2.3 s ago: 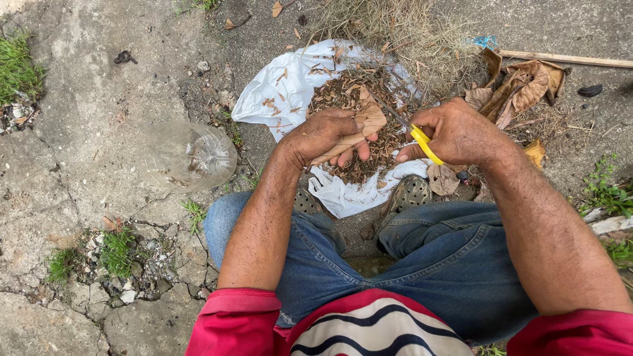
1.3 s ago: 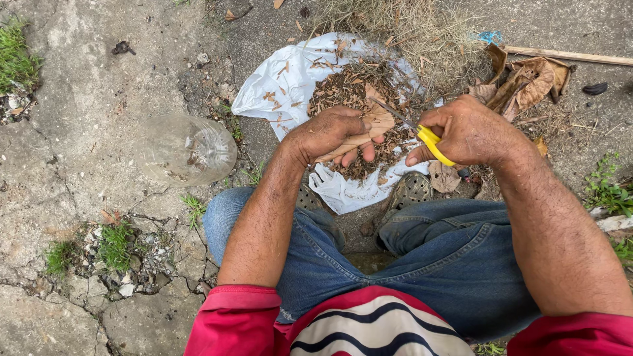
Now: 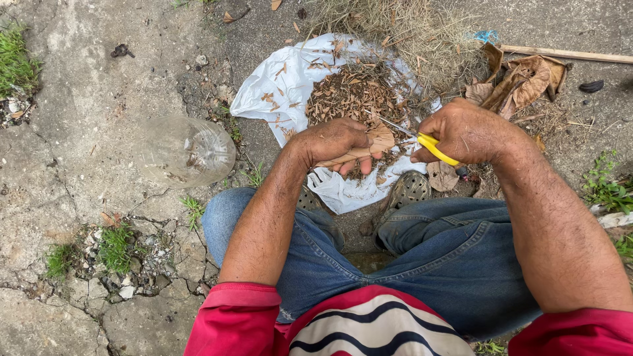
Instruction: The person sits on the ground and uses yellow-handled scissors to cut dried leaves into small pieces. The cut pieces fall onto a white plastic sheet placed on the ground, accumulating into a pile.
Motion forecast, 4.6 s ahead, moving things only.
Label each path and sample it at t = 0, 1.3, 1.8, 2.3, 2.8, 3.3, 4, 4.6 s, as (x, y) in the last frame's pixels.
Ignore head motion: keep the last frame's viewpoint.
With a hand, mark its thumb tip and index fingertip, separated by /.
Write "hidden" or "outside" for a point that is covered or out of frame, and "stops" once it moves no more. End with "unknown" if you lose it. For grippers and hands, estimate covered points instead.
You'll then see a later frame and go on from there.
yellow-handled scissors: (422, 139) (411, 134) (420, 138) (415, 130) (417, 126) (412, 135) stops
folded dried brown leaf: (370, 144) (364, 132) (359, 132) (362, 132) (364, 130) (364, 131) (370, 131) (372, 127)
left hand: (366, 141)/(376, 156) (367, 121)/(384, 128) (364, 116)/(379, 126) (366, 115)/(383, 126) (365, 117)/(383, 127) (367, 117)/(382, 129) (369, 121)/(376, 127) (372, 118)/(372, 130)
right hand: (414, 162)/(423, 153) (394, 164)/(422, 148) (405, 170)/(431, 150) (397, 159)/(427, 144) (402, 157)/(423, 145) (399, 165)/(417, 150) (398, 167)/(423, 152) (399, 162)/(428, 150)

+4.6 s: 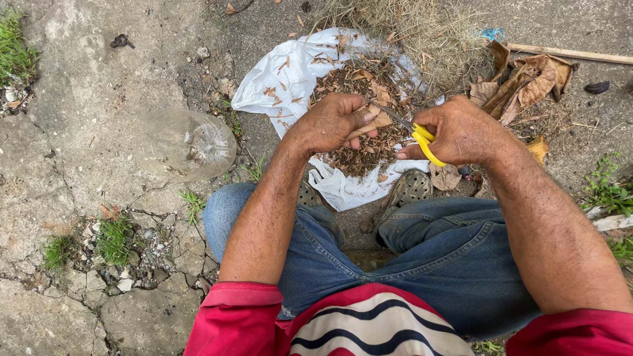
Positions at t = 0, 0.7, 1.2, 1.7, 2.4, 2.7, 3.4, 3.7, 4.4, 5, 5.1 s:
yellow-handled scissors: (417, 132) (413, 132) (409, 126) (407, 126) (414, 132) (411, 131) (405, 130) (403, 129) (404, 127) (398, 125) (396, 126)
folded dried brown leaf: (374, 122) (373, 118) (374, 97) (372, 97) (372, 103) (373, 105) (376, 110) (374, 107) (378, 117) (362, 90) (368, 90)
left hand: (374, 112)/(374, 124) (368, 113)/(360, 123) (372, 92)/(373, 103) (371, 91)/(370, 105) (375, 97)/(377, 103) (377, 110)/(373, 114) (379, 115)/(375, 120) (381, 110)/(376, 116) (382, 117)/(380, 122) (360, 95)/(367, 94) (368, 93)/(371, 80)
right hand: (401, 157)/(431, 146) (400, 154)/(425, 149) (390, 151)/(414, 139) (390, 150)/(401, 145) (396, 160)/(404, 144) (393, 158)/(410, 145) (389, 154)/(407, 144) (386, 154)/(398, 144) (388, 154)/(402, 142) (378, 151)/(393, 142) (375, 151)/(394, 144)

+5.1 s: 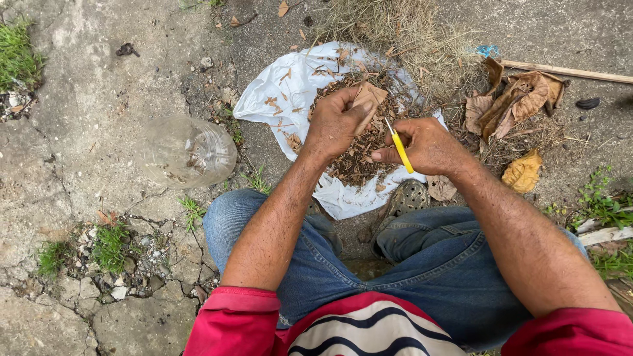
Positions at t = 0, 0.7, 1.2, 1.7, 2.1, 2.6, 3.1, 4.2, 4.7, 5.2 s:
yellow-handled scissors: (395, 136) (397, 135) (399, 132) (394, 136) (394, 137) (411, 129) (393, 140) stops
folded dried brown leaf: (368, 102) (367, 98) (365, 99) (366, 105) (365, 105) (362, 101) (371, 103) (376, 110) (375, 112) (377, 117)
left hand: (368, 105)/(371, 92) (366, 99)/(367, 93) (365, 101)/(366, 97) (369, 105)/(372, 102) (369, 105)/(371, 102) (360, 98)/(364, 95) (372, 104)/(375, 109) (377, 110)/(379, 115) (375, 113)/(377, 118) (377, 116)/(377, 124)
right hand: (374, 160)/(392, 153) (375, 156)/(389, 153) (378, 154)/(392, 152) (372, 155)/(400, 155) (375, 157)/(391, 155) (389, 149)/(406, 146) (373, 160)/(389, 156) (377, 154)/(392, 156) (379, 160)/(397, 157) (379, 163)/(395, 156)

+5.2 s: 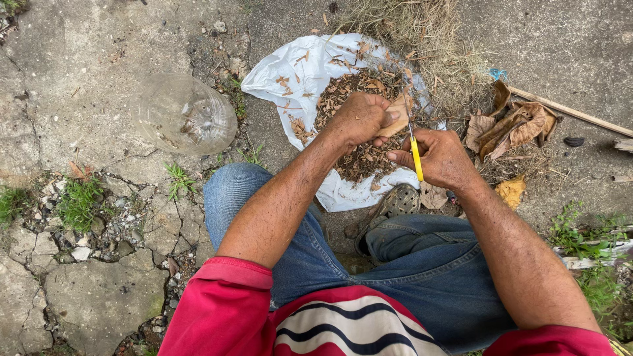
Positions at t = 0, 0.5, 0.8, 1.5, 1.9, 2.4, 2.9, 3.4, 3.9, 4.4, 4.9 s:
yellow-handled scissors: (413, 141) (414, 140) (414, 143) (412, 140) (419, 142) (428, 154) (428, 154) (426, 142) (426, 143) (414, 135) (413, 133)
folded dried brown leaf: (397, 115) (397, 114) (393, 108) (395, 119) (391, 112) (384, 138) (384, 139) (391, 129) (385, 95) (389, 96) (394, 106)
left hand: (397, 114)/(395, 121) (397, 112)/(396, 121) (396, 107)/(394, 115) (397, 116)/(394, 124) (392, 109)/(390, 114) (379, 136)/(383, 136) (380, 139)/(381, 140) (392, 129)/(391, 121) (380, 102)/(375, 72) (385, 103)/(374, 80) (389, 111)/(379, 90)
right hand: (391, 161)/(406, 157) (392, 158)/(406, 155) (392, 160)/(407, 159) (390, 155)/(406, 154) (395, 160)/(408, 155) (417, 181)/(420, 172) (416, 181)/(428, 179) (411, 166)/(418, 162) (407, 165)/(414, 158) (393, 152)/(409, 150) (388, 147)/(411, 148)

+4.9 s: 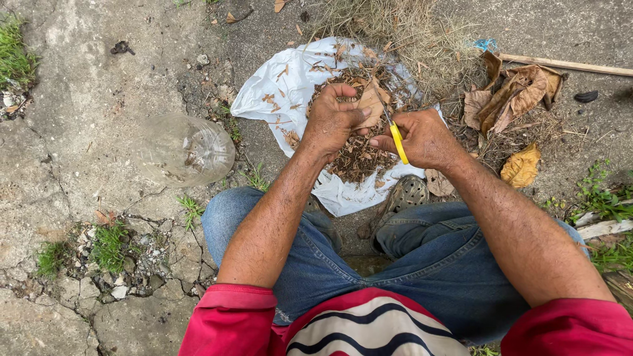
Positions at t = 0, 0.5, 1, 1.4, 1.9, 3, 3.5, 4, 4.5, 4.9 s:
left hand: (366, 111)/(354, 92) (362, 104)/(347, 88) (361, 102)/(346, 90) (370, 110)/(359, 100) (367, 112)/(357, 103) (352, 103)/(348, 96) (356, 107)/(351, 101) (361, 106)/(349, 99) (357, 101)/(343, 98) (365, 109)/(348, 104)
right hand: (372, 146)/(396, 143) (378, 157)/(391, 150) (370, 152)/(390, 151) (369, 149)/(390, 147) (368, 149)/(393, 148) (373, 156)/(390, 152) (371, 155)/(392, 152) (374, 154)/(386, 148) (373, 157)/(392, 155) (371, 155)/(388, 152)

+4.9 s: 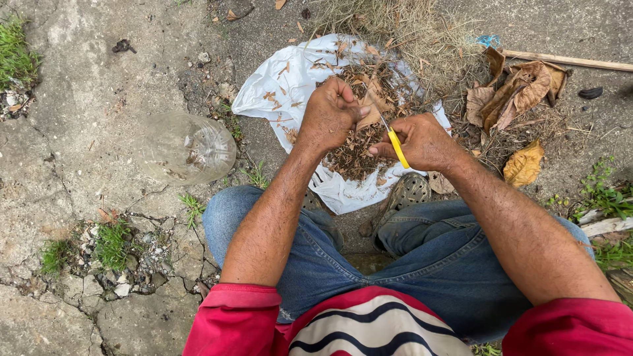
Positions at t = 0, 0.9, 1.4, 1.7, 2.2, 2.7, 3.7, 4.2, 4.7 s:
folded dried brown leaf: (370, 106) (367, 91) (372, 94) (375, 98) (371, 87) (371, 89) (366, 81) (370, 79) (371, 85)
left hand: (366, 107)/(349, 102) (360, 98)/(356, 88) (365, 100)/(362, 95) (367, 103)/(365, 98) (362, 102)/(353, 89) (362, 103)/(348, 95) (357, 97)/(349, 89) (361, 97)/(348, 96) (367, 104)/(359, 105)

